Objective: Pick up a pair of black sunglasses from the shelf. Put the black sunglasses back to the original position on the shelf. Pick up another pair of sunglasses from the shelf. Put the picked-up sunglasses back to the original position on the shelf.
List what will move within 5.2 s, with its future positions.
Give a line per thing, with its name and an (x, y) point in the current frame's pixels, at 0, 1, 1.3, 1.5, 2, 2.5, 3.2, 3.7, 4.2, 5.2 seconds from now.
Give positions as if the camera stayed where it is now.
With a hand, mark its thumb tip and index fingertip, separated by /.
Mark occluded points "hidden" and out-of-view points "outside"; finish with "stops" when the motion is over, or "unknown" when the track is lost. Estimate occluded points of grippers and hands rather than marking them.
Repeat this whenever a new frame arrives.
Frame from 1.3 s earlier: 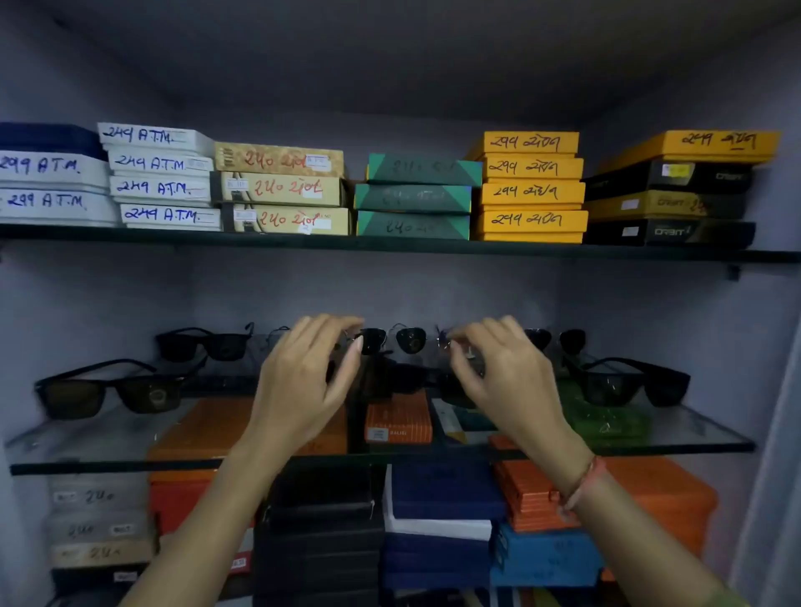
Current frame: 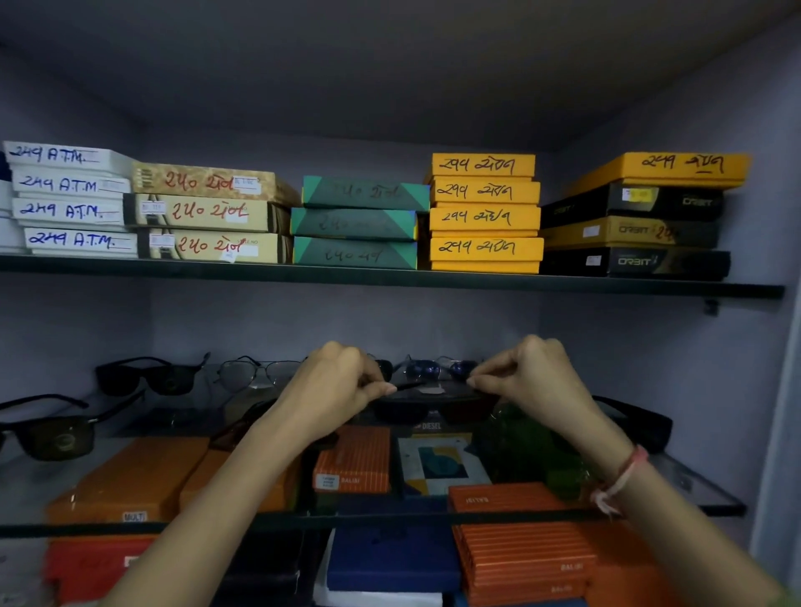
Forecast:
black sunglasses: (429, 404) (460, 425) stops
brown-tinted sunglasses: (313, 420) (313, 420) (313, 420) (313, 420) (317, 417) (318, 394) (341, 421) (337, 430) stops
dark-framed brown sunglasses: (248, 424) (248, 424) (248, 424) (248, 424) (248, 424) (248, 424) (248, 424) (248, 424) (225, 410) (211, 402)
left hand: (399, 379)/(386, 380) (409, 380)/(381, 407) (316, 372)/(295, 399) (331, 409)/(291, 424) (276, 402)/(281, 383) (291, 378)/(283, 371) (271, 389)/(267, 402) (278, 402)/(259, 408) (230, 394)/(219, 397) (162, 369)/(143, 373)
right hand: (471, 380)/(472, 375) (489, 381)/(492, 387) (406, 379)/(406, 387) (360, 389)/(359, 393) (328, 413)/(339, 400) (345, 363)/(351, 361) (394, 385)/(391, 396) (386, 398)/(379, 400) (347, 370)/(342, 374) (248, 367)/(255, 365)

